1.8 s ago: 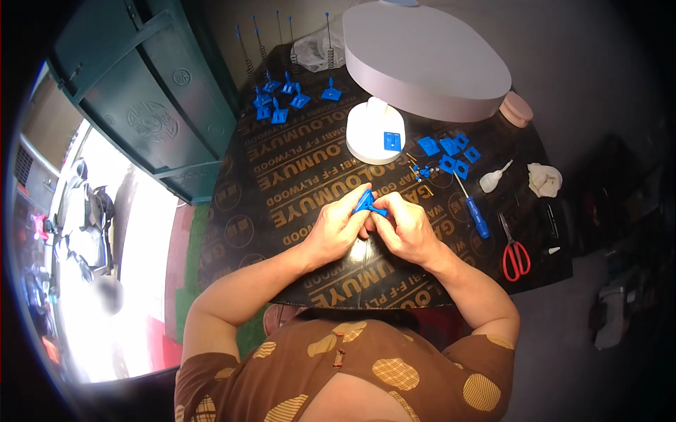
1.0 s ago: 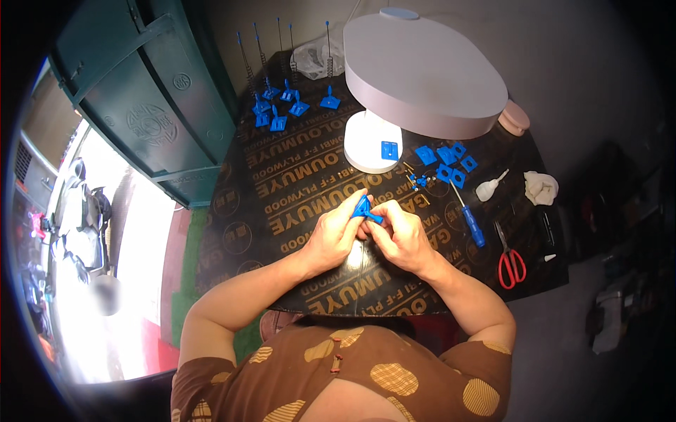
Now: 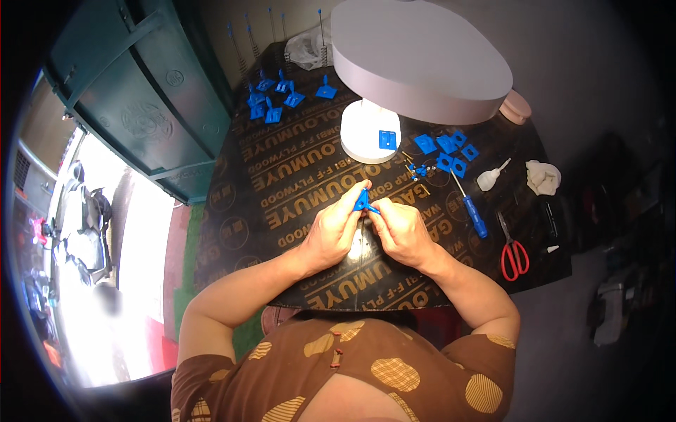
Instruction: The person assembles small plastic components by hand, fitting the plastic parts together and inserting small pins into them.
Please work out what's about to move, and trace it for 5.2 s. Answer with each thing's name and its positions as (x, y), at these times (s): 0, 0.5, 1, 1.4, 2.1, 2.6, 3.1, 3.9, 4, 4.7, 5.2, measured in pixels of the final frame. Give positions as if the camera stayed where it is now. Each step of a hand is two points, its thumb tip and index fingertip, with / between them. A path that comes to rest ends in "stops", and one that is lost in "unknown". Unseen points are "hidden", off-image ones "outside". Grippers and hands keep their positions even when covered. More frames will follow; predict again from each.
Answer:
left hand: (354, 210)/(363, 181) (355, 213)/(364, 185) (358, 211)/(360, 183) (353, 206)/(358, 186) (345, 188)/(362, 188) (348, 194)/(363, 198) (354, 196)/(363, 199) (361, 207)/(365, 201) (361, 205)/(365, 203) (365, 204)/(363, 200) (354, 219)/(352, 205)
right hand: (370, 215)/(374, 214) (368, 217)/(375, 218) (372, 213)/(377, 212) (367, 217)/(374, 212) (375, 206)/(381, 199) (370, 209)/(371, 191) (377, 201)/(371, 198) (376, 201)/(375, 199) (376, 202)/(375, 199) (376, 200)/(374, 193) (377, 202)/(376, 190)

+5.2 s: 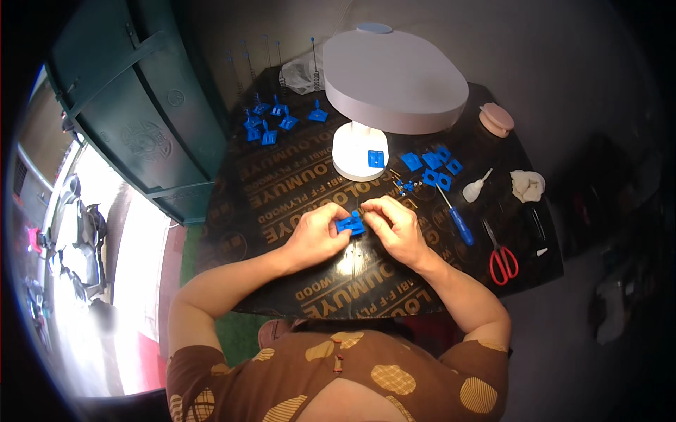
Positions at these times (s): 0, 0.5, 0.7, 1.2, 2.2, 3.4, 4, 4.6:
left hand: (346, 233)/(344, 220) (347, 238)/(347, 212) (344, 227)/(347, 210) (345, 226)/(349, 202) (345, 229)/(344, 198) (347, 233)/(346, 206) (348, 233)/(348, 209) (345, 230)/(352, 215)
right hand: (367, 216)/(365, 205) (357, 233)/(361, 226) (360, 229)/(362, 223) (360, 231)/(362, 225) (361, 227)/(362, 218) (360, 229)/(362, 227) stops

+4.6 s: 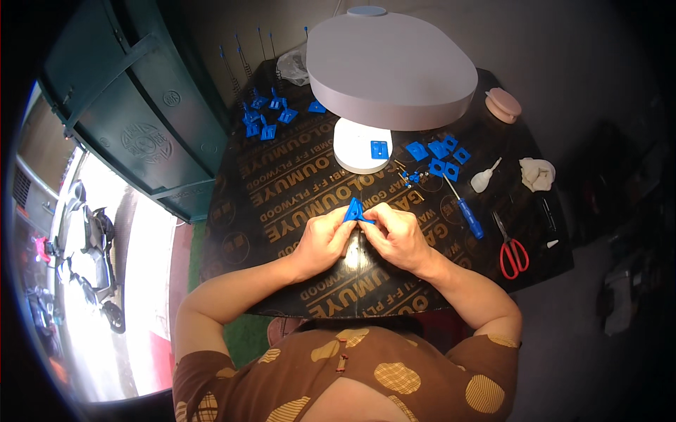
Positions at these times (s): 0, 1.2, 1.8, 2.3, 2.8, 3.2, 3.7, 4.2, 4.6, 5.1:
blue plastic base with stem: (355, 212) (356, 214) (358, 216) (353, 218) (352, 222) (352, 222) (350, 211) (343, 199) stops
left hand: (350, 225)/(357, 209) (341, 205)/(359, 211) (351, 222)/(358, 209) (356, 229)/(355, 209) (357, 234)/(354, 217) (356, 234)/(355, 217) (348, 216)/(348, 206) (338, 202)/(344, 191) (337, 204)/(351, 192) (332, 196)/(347, 192)
right hand: (362, 225)/(370, 218) (369, 211)/(362, 214) (366, 221)/(361, 212) (365, 223)/(366, 204) (365, 225)/(366, 218) (367, 222)/(367, 219) (372, 215)/(372, 208) (426, 190)/(432, 188) (427, 194)/(431, 194) (419, 201)/(425, 199)

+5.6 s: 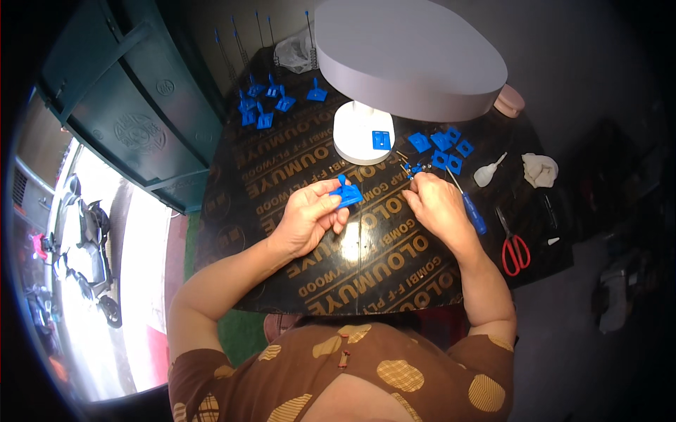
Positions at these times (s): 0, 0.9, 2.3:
blue plastic base with stem: (346, 194) (355, 208) (358, 209)
small metal pin: (411, 179) (363, 213) hidden
left hand: (337, 196)/(349, 183) (351, 221)/(354, 191) (351, 219)/(355, 194)
right hand: (410, 192)/(420, 191) (368, 219)/(374, 221) (365, 220)/(376, 221)

